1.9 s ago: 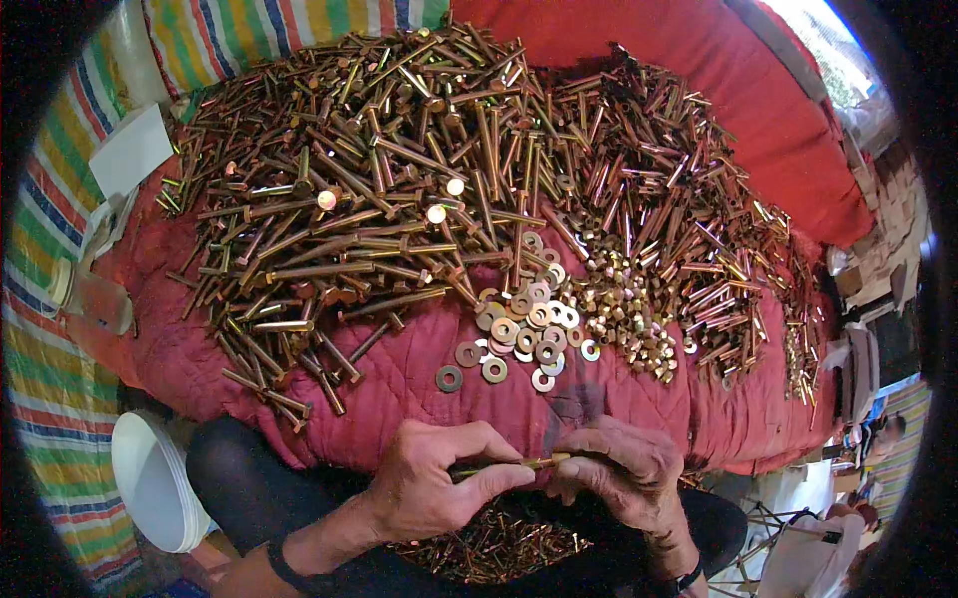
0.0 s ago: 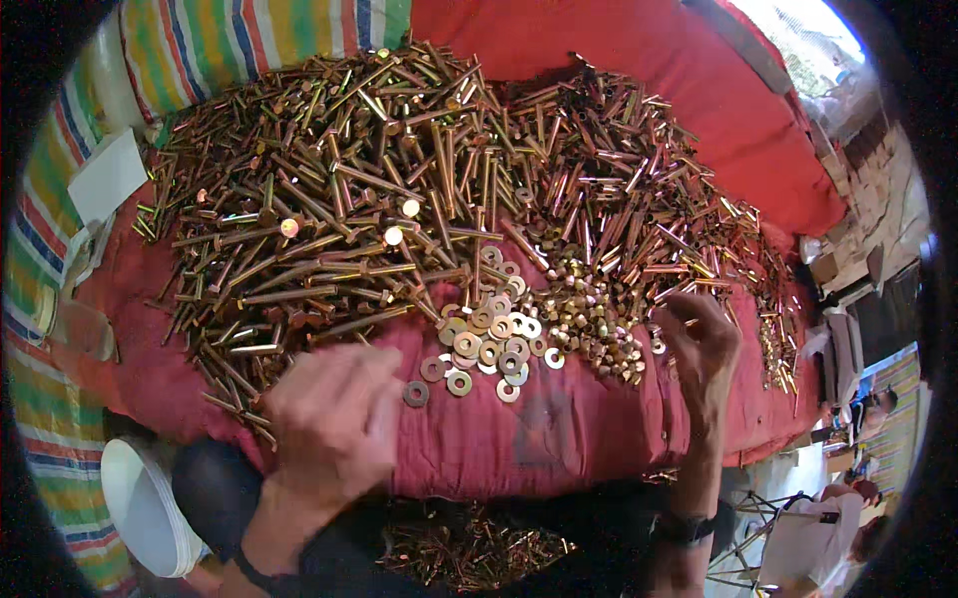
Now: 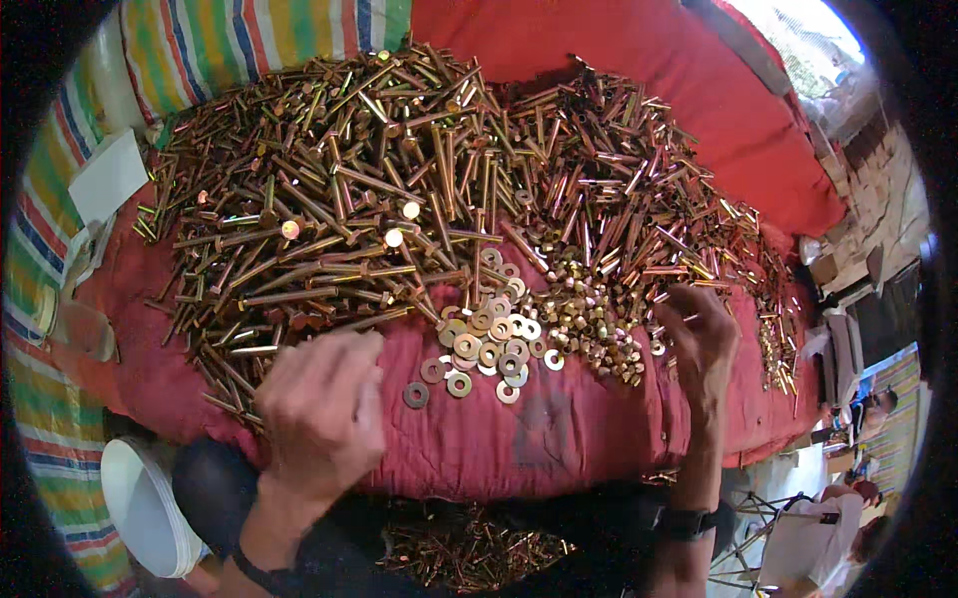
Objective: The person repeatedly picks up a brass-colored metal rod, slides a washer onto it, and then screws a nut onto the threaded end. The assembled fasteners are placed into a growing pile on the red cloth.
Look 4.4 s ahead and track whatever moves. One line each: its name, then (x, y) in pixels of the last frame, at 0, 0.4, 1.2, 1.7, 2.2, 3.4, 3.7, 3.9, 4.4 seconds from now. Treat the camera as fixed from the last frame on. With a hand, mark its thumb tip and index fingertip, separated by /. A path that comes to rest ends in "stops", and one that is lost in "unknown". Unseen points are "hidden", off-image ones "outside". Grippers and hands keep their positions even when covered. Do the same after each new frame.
long brass bolt: (367, 320) (366, 329) (424, 392) (441, 420) (466, 438) (466, 478) (454, 455) (462, 497) (472, 478)
copper-colored metal sleeve: hidden hidden (524, 368) (540, 387) (585, 369) (547, 467) (475, 453) (469, 498) (470, 479)
flat brass washer: (507, 390) (507, 390) (506, 394) (509, 394) (552, 383) (516, 472) hidden hidden hidden
left hand: (394, 391)/(397, 360) (358, 359)/(364, 323) (432, 400)/(431, 378) (443, 427)/(446, 420) (472, 444)/(473, 441) (474, 486)/(478, 473) (480, 452)/(501, 439) (472, 435)/(508, 455) (491, 480)/(496, 472)
right hand: (651, 318)/(658, 301) (675, 278)/(674, 263) (522, 378)/(519, 349) (534, 399)/(536, 376) (564, 382)/(563, 380) (542, 484)/(529, 451) (494, 515)/(459, 482) (511, 456)/(504, 437) (570, 367)/(569, 350)

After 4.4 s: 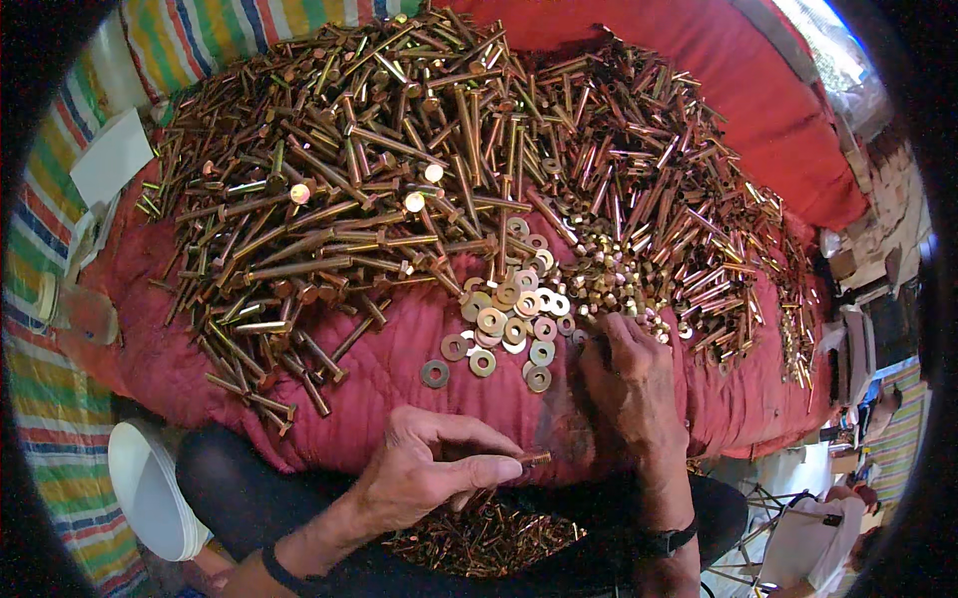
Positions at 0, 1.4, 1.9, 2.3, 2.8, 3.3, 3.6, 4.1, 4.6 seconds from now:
copper-colored metal sleeve: (491, 465) (476, 458) (476, 455) (475, 452) (477, 459) (473, 455) hidden hidden hidden
left hand: (514, 467)/(518, 458) (503, 461)/(499, 467) (514, 478)/(510, 464) (500, 460)/(498, 451) (503, 469)/(506, 461) (501, 461)/(506, 458) (501, 460)/(507, 459) (362, 359)/(381, 316) (382, 312)/(396, 265)
right hand: (596, 347)/(596, 329) (552, 466)/(543, 439) (556, 431)/(554, 451) (548, 456)/(561, 416) (542, 464)/(545, 430) (539, 476)/(544, 431) (535, 457)/(549, 445) (709, 333)/(713, 302) (721, 297)/(725, 274)

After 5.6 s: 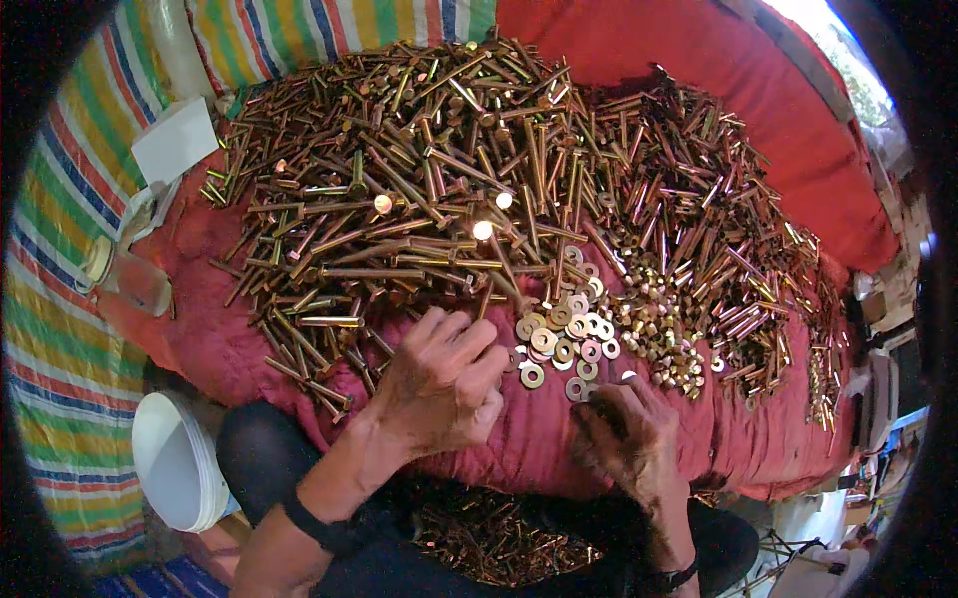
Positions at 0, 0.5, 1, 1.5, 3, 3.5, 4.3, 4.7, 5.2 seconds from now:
long brass bolt: (482, 306) (465, 339) (544, 420) (533, 436) (525, 452) (522, 449) (519, 445) (517, 440) (515, 438)
copper-colored metal sleeve: hidden (638, 394) (629, 417) hidden (630, 445) (582, 446) (509, 444) stops
flat brass washer: hidden (616, 391) (593, 404) (572, 431) (566, 450) hidden hidden hidden hidden
left hand: (493, 368)/(491, 356) (466, 351)/(465, 333) (520, 437)/(534, 414) (519, 439)/(529, 433) (512, 454)/(522, 449) (510, 395)/(562, 437) (533, 452)/(545, 441) (529, 437)/(541, 433) (534, 446)/(543, 436)
right hand: (590, 412)/(594, 392) (612, 402)/(610, 402) (592, 420)/(600, 402) (603, 447)/(601, 402) (605, 460)/(617, 427) (516, 501)/(499, 468) (650, 384)/(654, 375) (657, 384)/(666, 382) (632, 416)/(635, 400)

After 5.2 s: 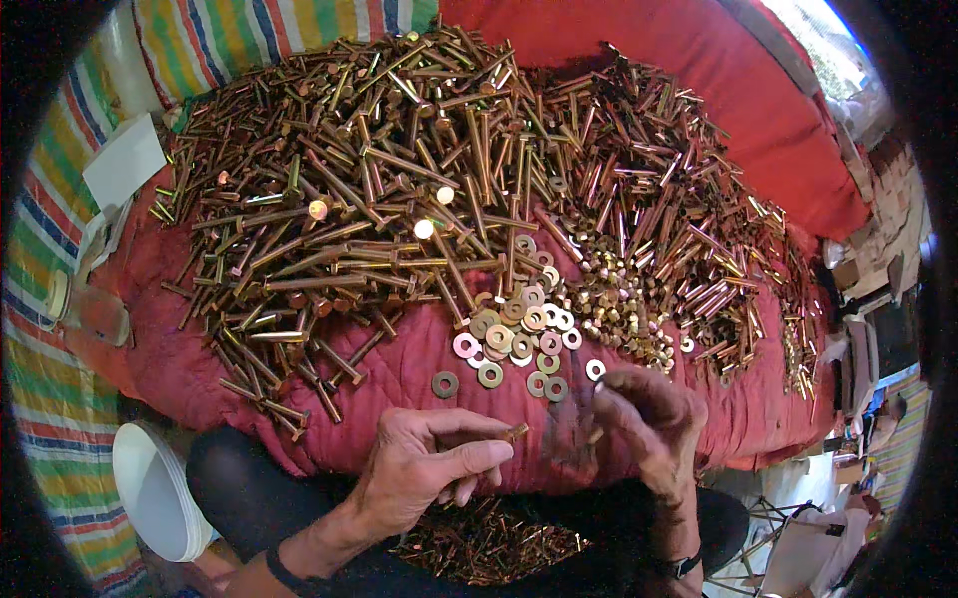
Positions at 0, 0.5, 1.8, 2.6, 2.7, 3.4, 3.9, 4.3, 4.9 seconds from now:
long brass bolt: (479, 441) (479, 488) (498, 468) (499, 471) (499, 471) (496, 472) (505, 519) hidden hidden
copper-colored metal sleeve: (467, 443) (463, 493) (474, 472) (475, 472) (475, 473) (472, 470) hidden hidden hidden
small brass nut: (599, 387) (540, 472) (552, 456) (553, 466) (551, 465) (544, 471) hidden hidden hidden
left hand: (499, 449)/(509, 436) (506, 473)/(515, 492) (512, 476)/(515, 462) (514, 485)/(516, 473) (515, 486)/(517, 474) (519, 482)/(523, 481) (506, 479)/(509, 471) (393, 317)/(412, 276) (402, 344)/(410, 321)
right hand: (601, 407)/(603, 389) (552, 484)/(544, 459) (548, 486)/(556, 453) (547, 487)/(565, 440) (548, 487)/(564, 439) (541, 486)/(547, 459) (666, 369)/(672, 354) (706, 321)/(709, 293) (696, 328)/(699, 304)

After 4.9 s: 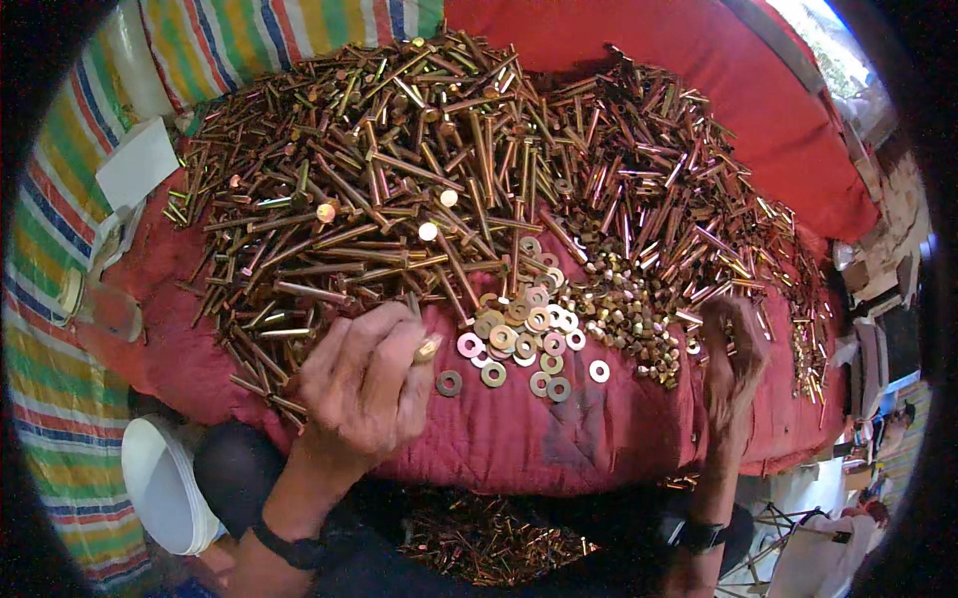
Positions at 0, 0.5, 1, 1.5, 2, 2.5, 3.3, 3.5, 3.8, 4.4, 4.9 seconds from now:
long brass bolt: (419, 332) (398, 358) (507, 423) (518, 434) (503, 433) (501, 450) (500, 450) (500, 446) (493, 444) (497, 445) (490, 469)
copper-colored metal sleeve: hidden hidden (626, 382) (600, 429) (595, 433) (589, 436) (488, 449) (486, 447) (479, 445) (482, 447) (471, 473)
flat brass washer: (599, 371) (599, 370) (599, 371) (565, 408) (538, 421) (540, 442) hidden hidden hidden hidden hidden
small brass nut: hidden hidden hidden hidden hidden hidden hidden hidden hidden (588, 404) (544, 460)
left hand: (406, 342)/(413, 319) (394, 379)/(395, 360) (495, 439)/(499, 419) (511, 443)/(514, 423) (499, 441)/(507, 424) (498, 460)/(505, 443) (504, 451)/(520, 445) (507, 455)/(521, 443) (499, 448)/(517, 436) (505, 446)/(509, 449) (499, 462)/(504, 473)
right hand: (702, 330)/(705, 306) (601, 380)/(611, 370) (608, 375)/(615, 367) (570, 417)/(574, 407) (592, 432)/(580, 391) (576, 454)/(577, 414) (636, 363)/(640, 348) (625, 358)/(631, 345) (627, 358)/(634, 359) (594, 418)/(592, 395) (550, 478)/(545, 446)

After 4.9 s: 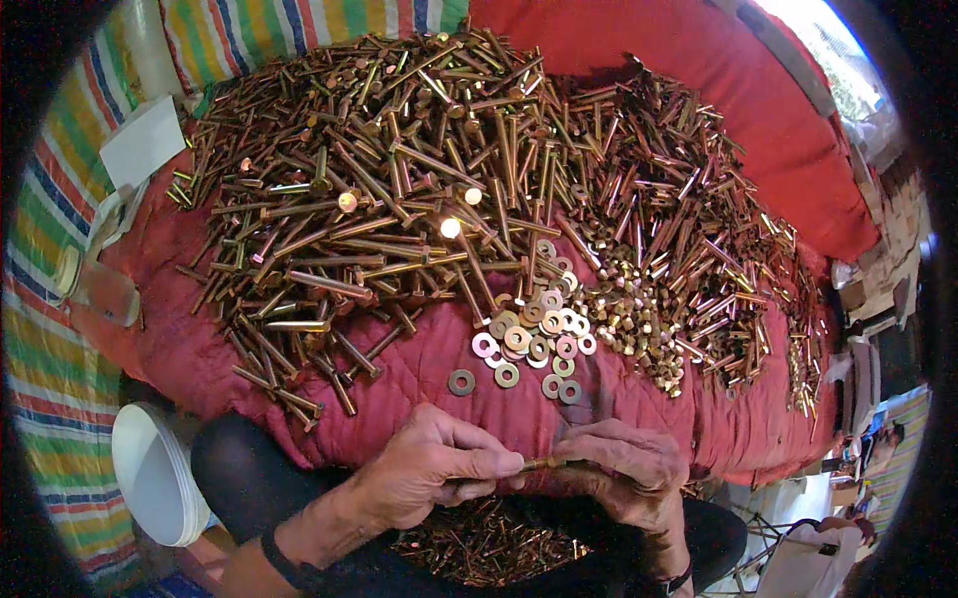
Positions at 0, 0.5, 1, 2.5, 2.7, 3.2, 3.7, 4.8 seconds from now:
copper-colored metal sleeve: (482, 474) (477, 455) (480, 457) hidden hidden hidden hidden hidden
long brass bolt: hidden hidden hidden hidden hidden hidden (363, 262) (519, 431)
copper-colored metal sleeve: hidden hidden hidden hidden hidden hidden (586, 390) (550, 449)
left hand: (511, 464)/(514, 474) (518, 466)/(521, 453) (519, 464)/(522, 461) (491, 448)/(493, 437) (399, 353)/(421, 318) (435, 329)/(451, 289) (374, 297)/(385, 253) (516, 439)/(525, 418)
right hand: (560, 480)/(558, 448) (572, 458)/(581, 436) (565, 461)/(579, 436) (675, 369)/(682, 359) (698, 352)/(702, 331) (708, 356)/(713, 351) (577, 397)/(588, 380) (551, 451)/(559, 417)

